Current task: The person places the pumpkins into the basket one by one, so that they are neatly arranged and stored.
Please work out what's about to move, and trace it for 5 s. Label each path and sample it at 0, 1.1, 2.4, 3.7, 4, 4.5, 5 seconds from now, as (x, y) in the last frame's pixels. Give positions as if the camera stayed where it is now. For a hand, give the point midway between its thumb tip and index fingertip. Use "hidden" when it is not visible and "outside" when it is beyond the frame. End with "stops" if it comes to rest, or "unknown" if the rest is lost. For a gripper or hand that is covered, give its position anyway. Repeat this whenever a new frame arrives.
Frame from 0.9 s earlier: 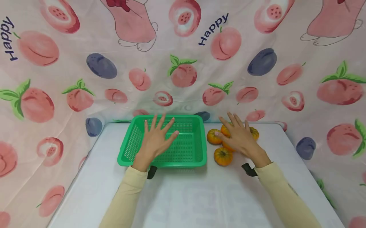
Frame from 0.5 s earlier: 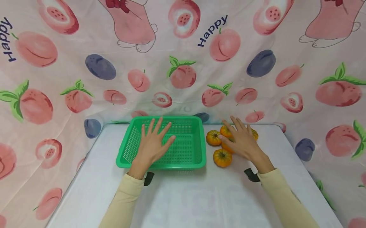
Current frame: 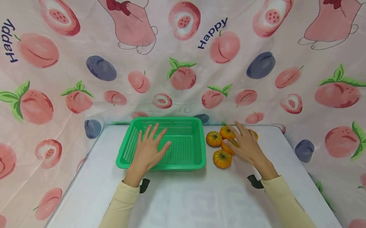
small orange pumpkin: hidden (247, 150) (247, 150) (248, 150) (248, 149) (247, 145) (241, 142)
left hand: (170, 136) (157, 149) (149, 167) stops
right hand: (226, 133) (240, 142) (250, 149) (250, 150) (251, 148) (249, 145) (243, 142)

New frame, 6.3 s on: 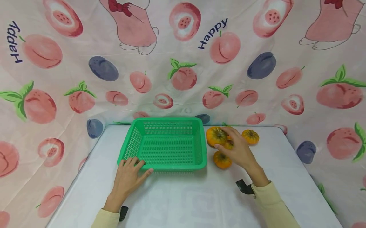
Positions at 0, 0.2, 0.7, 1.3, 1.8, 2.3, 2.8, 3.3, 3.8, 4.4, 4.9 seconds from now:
small orange pumpkin: (217, 136) (213, 136) (200, 131) (181, 126) (173, 126) (168, 126) (163, 127) (158, 130) (154, 131) (151, 136) (153, 138)
right hand: (219, 137) (214, 136) (202, 131) (183, 125) (175, 125) (169, 125) (164, 126) (159, 129) (155, 130) (153, 134) (154, 136)

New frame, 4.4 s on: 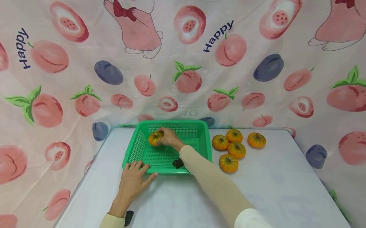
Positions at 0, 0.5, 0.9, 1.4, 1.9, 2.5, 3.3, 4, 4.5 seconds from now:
right hand: (158, 137) (159, 138) (157, 140) (157, 140) (157, 133) (155, 129) (157, 129) (173, 130) (183, 132)

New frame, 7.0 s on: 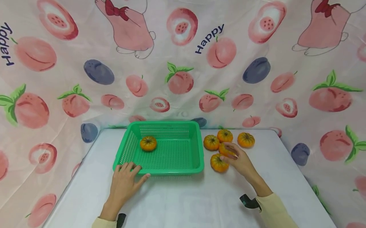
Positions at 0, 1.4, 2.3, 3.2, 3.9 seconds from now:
small orange pumpkin: (219, 163) (219, 163) (219, 162) (220, 160) (220, 155)
right hand: (223, 150) (224, 158) (221, 160) (221, 158) (222, 153)

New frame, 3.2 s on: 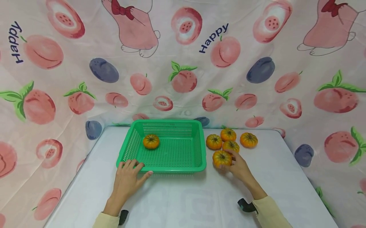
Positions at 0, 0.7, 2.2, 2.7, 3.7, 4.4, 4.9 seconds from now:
small orange pumpkin: (222, 159) (223, 154) (206, 142) (198, 139) (184, 137) (176, 134) (172, 132)
right hand: (224, 157) (224, 152) (207, 140) (199, 138) (184, 135) (177, 132) (172, 131)

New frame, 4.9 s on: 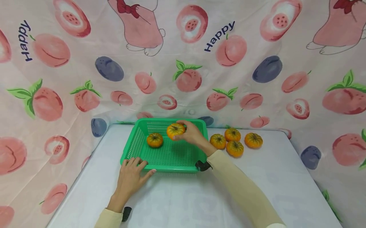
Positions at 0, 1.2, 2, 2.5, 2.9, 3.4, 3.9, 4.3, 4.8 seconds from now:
small orange pumpkin: (176, 131) (172, 134) (171, 138) (171, 140) stops
right hand: (176, 130) (172, 132) (171, 136) (172, 138) (172, 139) (173, 137) (178, 132) (178, 131) (180, 130)

